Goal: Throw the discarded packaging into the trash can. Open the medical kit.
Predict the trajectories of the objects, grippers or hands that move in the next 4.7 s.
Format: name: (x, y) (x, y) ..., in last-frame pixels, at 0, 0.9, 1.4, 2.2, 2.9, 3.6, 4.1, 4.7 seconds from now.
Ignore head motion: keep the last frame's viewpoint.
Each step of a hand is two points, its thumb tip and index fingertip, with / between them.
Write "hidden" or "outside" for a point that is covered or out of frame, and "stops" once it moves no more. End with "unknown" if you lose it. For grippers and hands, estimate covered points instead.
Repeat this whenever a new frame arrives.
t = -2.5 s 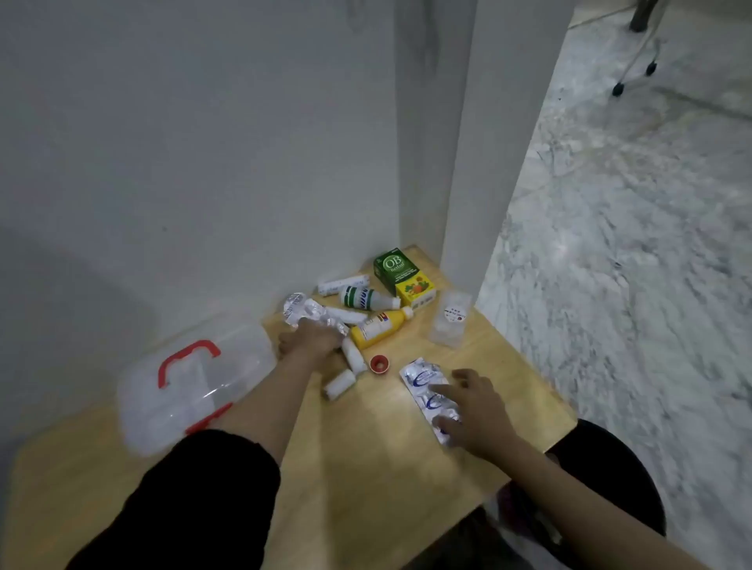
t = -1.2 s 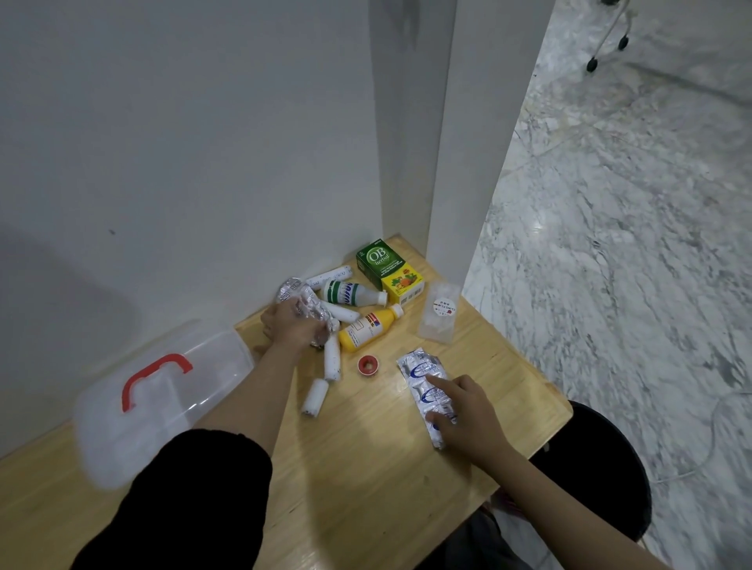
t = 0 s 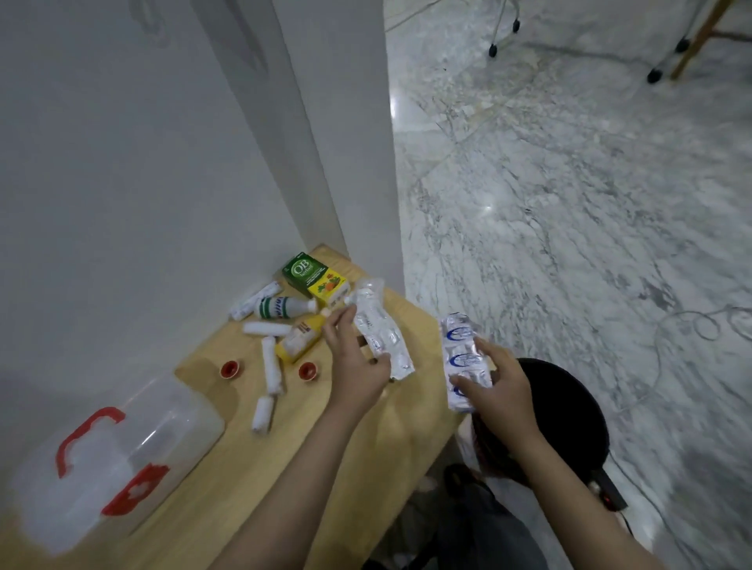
blue-printed foil medicine strip: (464, 361) (586, 444) (570, 445) hidden hidden hidden hidden hidden
crumpled silver foil packaging: (381, 333) (570, 414) (573, 423) hidden hidden hidden hidden hidden
translucent medical kit with red handle and latch: (115, 464) (115, 464) (115, 464) (115, 464) (108, 485) (148, 499) stops
left hand: (382, 352)/(356, 305) (563, 434)/(559, 397) (571, 442)/(555, 404) (291, 389)/(263, 354) (139, 509)/(68, 498) (151, 498)/(77, 500) (118, 486)/(21, 529) (167, 485)/(19, 536)
right hand: (453, 381)/(469, 340) (588, 459)/(605, 440) (577, 442)/(595, 432) (327, 365)/(323, 341) (184, 451)/(146, 429) (195, 432)/(170, 403) (197, 433)/(168, 437) (186, 435)/(156, 422)

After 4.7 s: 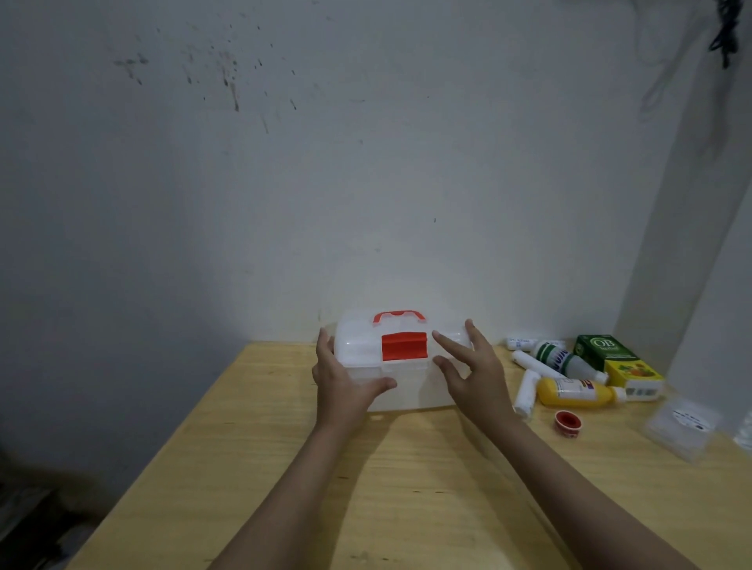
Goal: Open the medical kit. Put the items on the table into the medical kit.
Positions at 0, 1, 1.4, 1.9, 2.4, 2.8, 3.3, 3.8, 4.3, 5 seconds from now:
green and yellow medicine box: (618, 367) (618, 367) (618, 367) (608, 358) (529, 304) (435, 344) (416, 357) stops
clear plastic container with round label: (683, 427) (683, 427) (683, 427) (683, 427) (683, 427) (683, 427) (683, 427) (683, 427) (683, 427) (655, 392)
left hand: (397, 382)/(326, 327) (386, 363)/(337, 330) (382, 362)/(337, 334) (381, 365)/(340, 337) (387, 365)/(347, 338) (386, 363)/(347, 339) (385, 363)/(343, 338) (383, 364)/(344, 338) (378, 360)/(339, 337) (385, 364)/(345, 340)
right hand: (437, 359)/(433, 328) (433, 264)/(452, 242) (477, 309)/(487, 291) (605, 379)/(619, 364) (550, 322)/(547, 302) (448, 335)/(441, 327) (420, 364)/(417, 354) (413, 363)/(415, 354) (570, 380)/(580, 365) (669, 402)/(685, 403)

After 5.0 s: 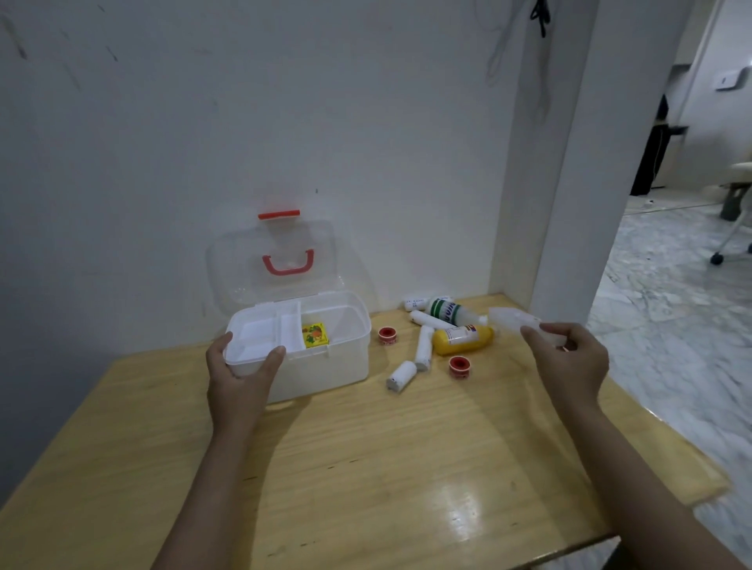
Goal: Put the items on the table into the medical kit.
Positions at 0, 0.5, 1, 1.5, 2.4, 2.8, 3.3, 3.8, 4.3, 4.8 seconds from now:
clear plastic container with round label: (519, 322) (370, 299) (318, 313) (313, 327) (307, 328) stops
red and white tape roll: (459, 367) (459, 367) (459, 367) (459, 367) (459, 367) (447, 358) (395, 340) hidden hidden hidden
red and white tape roll: (387, 335) (387, 335) (387, 335) (387, 335) (387, 335) (387, 335) (386, 333) (384, 326) (310, 281) (253, 315)
right hand: (528, 328)/(539, 326) (383, 299)/(387, 287) (330, 320)/(335, 307) (315, 332)/(320, 323) (447, 349)/(448, 336) (442, 361)/(445, 361) (394, 346)/(388, 329) (377, 327)/(389, 323) (298, 291)/(312, 276) (244, 321)/(265, 318)

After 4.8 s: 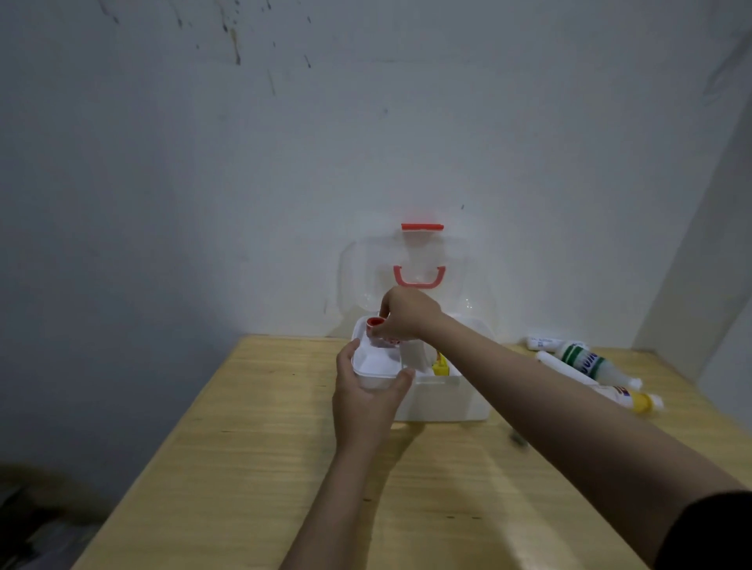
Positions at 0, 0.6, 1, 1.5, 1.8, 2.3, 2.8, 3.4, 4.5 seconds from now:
yellow bottle with white cap: (625, 400) (625, 400) (615, 399) (605, 399) (623, 384) (487, 351) (462, 362) stops
long white gauze roll: (559, 399) (559, 399) (559, 399) (559, 399) (559, 399) (559, 399) (559, 399) (549, 390) (559, 377)
right hand: (368, 330)/(386, 330) (373, 319)/(390, 325) (563, 368)/(565, 361) (634, 426)/(639, 412) (657, 391)/(664, 384) (500, 329)/(503, 313) (481, 342)/(481, 333) (554, 394)/(557, 382) (568, 389)/(567, 376)

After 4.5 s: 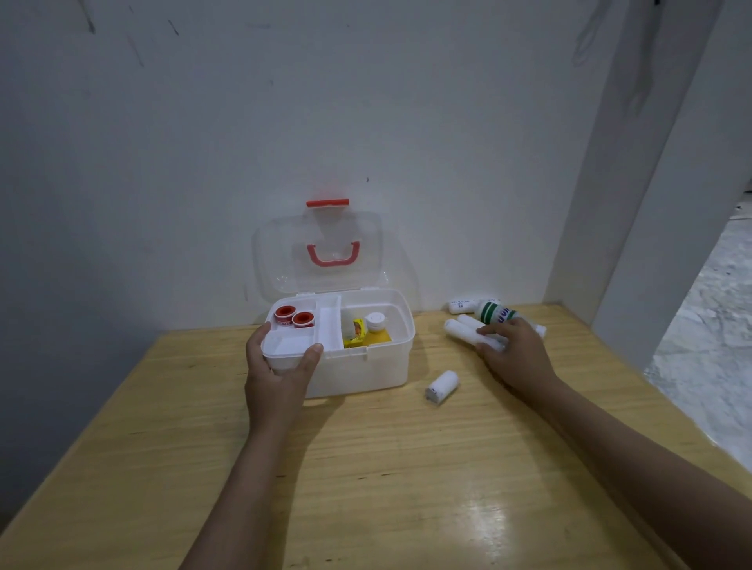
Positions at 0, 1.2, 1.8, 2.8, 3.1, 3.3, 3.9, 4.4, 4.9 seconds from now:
white bottle with green label: (505, 317) hidden hidden (504, 317) (505, 319) (508, 316) (423, 283) (395, 315) (386, 315)
long white gauze roll: (470, 335) (389, 302) (385, 301) (379, 303) stops
long white gauze roll: (479, 328) (384, 300) (381, 299) (373, 300) stops
right hand: (480, 345)/(481, 333) (391, 321)/(370, 302) (392, 298)/(393, 295) (526, 338)/(533, 321) (537, 336)/(537, 328) (537, 327)/(541, 320) (459, 266)/(458, 250) (392, 297)/(390, 290) (434, 356)/(430, 340)

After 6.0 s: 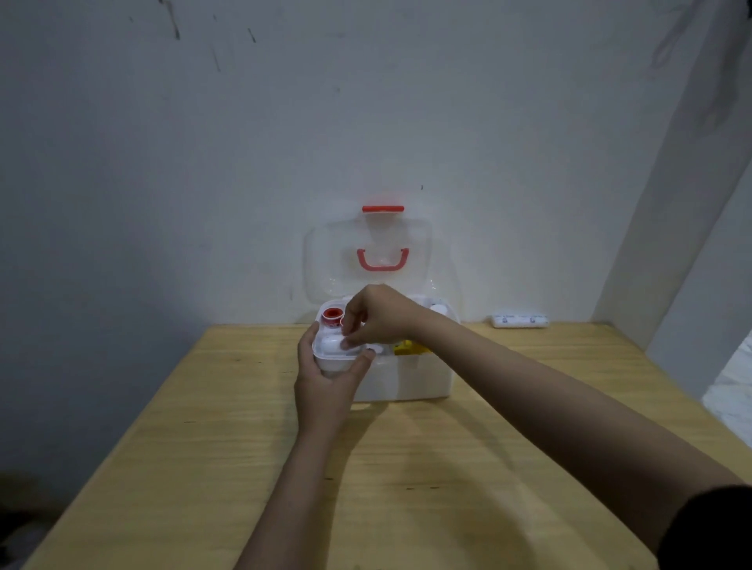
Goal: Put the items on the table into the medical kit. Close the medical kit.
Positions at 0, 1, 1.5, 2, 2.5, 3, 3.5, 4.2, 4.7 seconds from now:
long white gauze roll with blue print: (519, 321) (506, 322) (428, 280) (370, 329) (368, 328) (368, 328) hidden hidden hidden
left hand: (368, 350)/(320, 318) (366, 351)/(321, 319) (367, 350)/(320, 320) (368, 349)/(320, 321) (366, 350)/(320, 322) (368, 351)/(303, 318) (350, 342)/(316, 312) stops
right hand: (343, 341)/(345, 335) (516, 323)/(515, 322) (438, 283)/(434, 277) (394, 320)/(377, 320) (455, 231)/(470, 225) (455, 277)/(459, 258) (418, 318)/(412, 303) (389, 354)/(401, 316) (393, 352)/(407, 322)

